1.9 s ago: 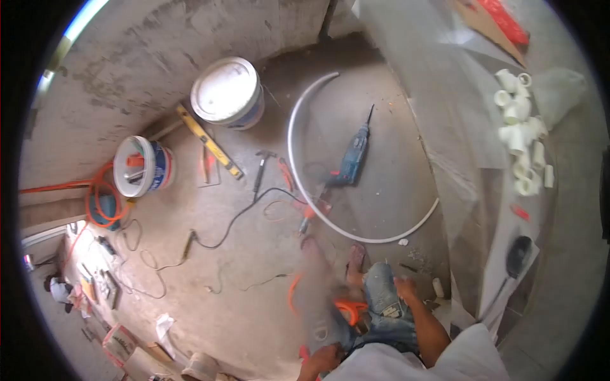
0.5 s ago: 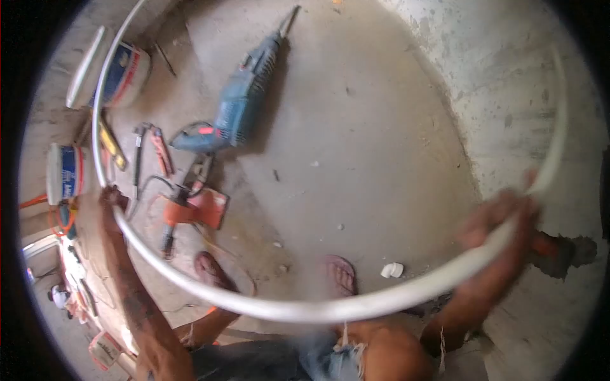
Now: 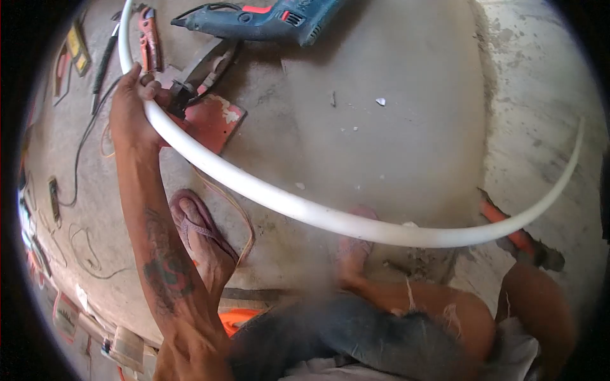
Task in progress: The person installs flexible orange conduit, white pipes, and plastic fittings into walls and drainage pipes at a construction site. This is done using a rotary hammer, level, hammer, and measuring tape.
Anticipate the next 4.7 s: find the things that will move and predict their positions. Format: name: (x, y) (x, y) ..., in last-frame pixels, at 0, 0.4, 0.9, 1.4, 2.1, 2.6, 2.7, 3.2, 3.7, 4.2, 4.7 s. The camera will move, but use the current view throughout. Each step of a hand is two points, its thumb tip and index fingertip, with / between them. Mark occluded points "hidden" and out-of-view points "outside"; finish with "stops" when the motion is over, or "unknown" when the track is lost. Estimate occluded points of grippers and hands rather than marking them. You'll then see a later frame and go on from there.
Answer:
long curved white pipe: (195, 154) (191, 131) (181, 102) (178, 94) (183, 80) (173, 57) (159, 60) (150, 70) (137, 54) (136, 60) (132, 66)
left hand: (141, 64)/(145, 72) (145, 56)/(152, 56) (138, 37)/(143, 39) (135, 42)/(138, 35) (103, 32)/(117, 30) (89, 30)/(108, 23) (88, 28)/(109, 21) unknown
right hand: (427, 187)/(444, 153) (304, 141)/(324, 110) (263, 115)/(283, 96) (232, 79)/(254, 67) (122, 53)/(143, 37) (111, 50)/(131, 52) (111, 55)/(138, 53) (114, 64)/(141, 55) (115, 75)/(142, 63) (110, 79)/(136, 60) (503, 198)/(509, 199)

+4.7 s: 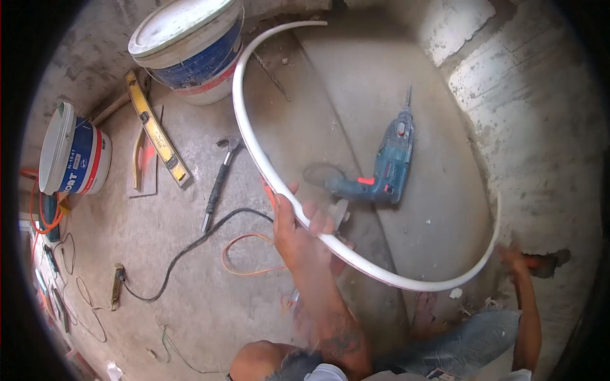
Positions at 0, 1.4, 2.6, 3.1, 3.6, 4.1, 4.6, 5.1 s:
long curved white pipe: (297, 210) (376, 262) (476, 231) (427, 194) (370, 148) (360, 84) (362, 63) (342, 61)
left hand: (278, 198)/(296, 184) (305, 176)/(301, 159) (389, 179)/(338, 139) (60, 184)/(58, 168) (59, 96)/(58, 93) outside outside outside
right hand: (503, 246)/(508, 245) (561, 208)/(560, 212) (463, 83)/(462, 86) (451, 113)/(449, 114) (437, 87)/(437, 90) (426, 67)/(421, 68) (420, 60)/(417, 61) (394, 55)/(392, 57)

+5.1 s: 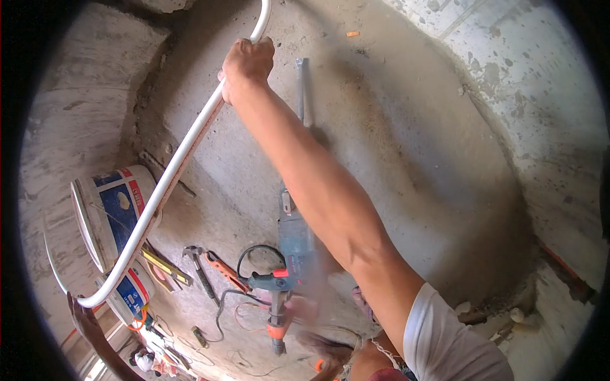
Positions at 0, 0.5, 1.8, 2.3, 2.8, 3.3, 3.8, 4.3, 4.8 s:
long curved white pipe: (170, 173) (153, 152) (183, 129) (190, 116) (216, 96) (199, 101) (257, 38) (292, 146) (307, 150)
left hand: (81, 301)/(73, 292) (80, 295)/(69, 286) (125, 270)/(118, 257) (127, 283)/(118, 274) (173, 299)/(163, 301) (160, 237)/(148, 227) (276, 48)/(259, 47) (208, 341)/(194, 338) (269, 359)/(258, 365)
right hand: (234, 54)/(240, 51) (227, 29)/(227, 34) (230, 31)/(234, 33) (191, 94)/(228, 82) (197, 100)/(224, 81) (214, 38)/(207, 49) (162, 227)/(165, 183) (262, 198)/(254, 219) (289, 206)/(291, 211)

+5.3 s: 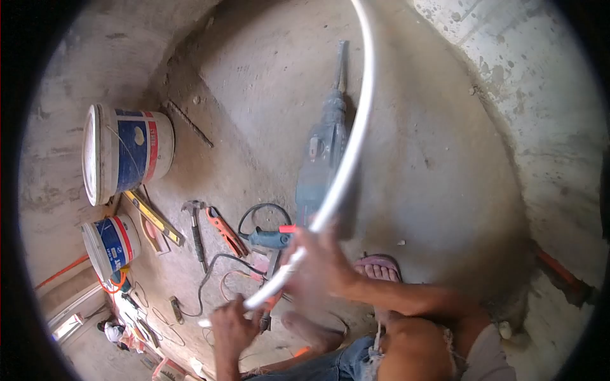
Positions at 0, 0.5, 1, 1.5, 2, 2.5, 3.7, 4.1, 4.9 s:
long curved white pipe: (368, 86) (416, 119) (263, 95) (262, 47) (430, 78) (457, 83) (478, 66) (481, 72) (426, 30)
left hand: (262, 310)/(244, 302) (302, 352)/(304, 336) (133, 269)/(126, 261) (163, 232)/(154, 230) (425, 211)/(411, 213) (464, 199)/(450, 193) (294, 302)/(292, 277) (283, 287)/(276, 264) (285, 281)/(278, 259)
right hand: (298, 235)/(306, 219) (391, 232)/(410, 204) (233, 104)/(258, 89) (263, 31)/(269, 32) (403, 250)/(401, 228) (448, 210)/(450, 201) (509, 170)/(519, 157) (502, 167)/(513, 156) (437, 207)/(431, 210)

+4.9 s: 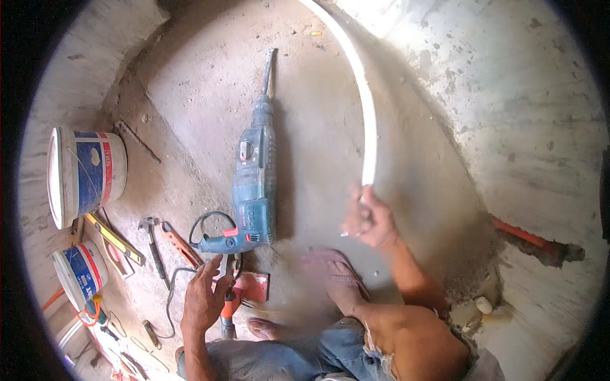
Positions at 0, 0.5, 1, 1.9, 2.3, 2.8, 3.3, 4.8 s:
long curved white pipe: (334, 26) (298, 10) (298, 15) (318, 58) (285, 87) (395, 49) (375, 73) (132, 29)
left hand: (229, 278)/(220, 259) (330, 118)/(304, 131) (351, 91)/(347, 103) (343, 57)/(341, 66) (330, 113)/(323, 121) (396, 32)/(394, 36) (393, 82)/(379, 86) unknown
right hand: (363, 189)/(357, 194) (256, 224)/(258, 215) (329, 203)/(334, 205) (351, 248)/(356, 243) (417, 232)/(419, 210) (415, 235)/(414, 233) (338, 288)/(319, 292) (429, 210)/(417, 213)

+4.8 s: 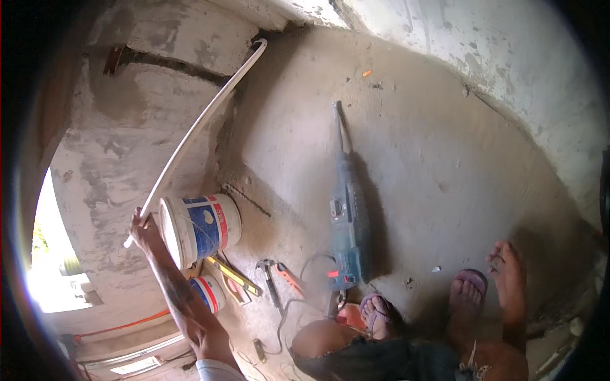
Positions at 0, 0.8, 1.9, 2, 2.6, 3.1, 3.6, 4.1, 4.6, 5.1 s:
long curved white pipe: (203, 118) (316, 21) (421, 77) (416, 74) (459, 92) (452, 91) (477, 104) (433, 83) (442, 89) (451, 96)
right hand: (508, 243)/(499, 246) (507, 257)/(507, 253) (546, 186)/(558, 175) (544, 182)/(555, 170) (542, 177)/(547, 177) (542, 175)/(544, 167) (543, 171)/(547, 171) (542, 171)/(545, 168) stops

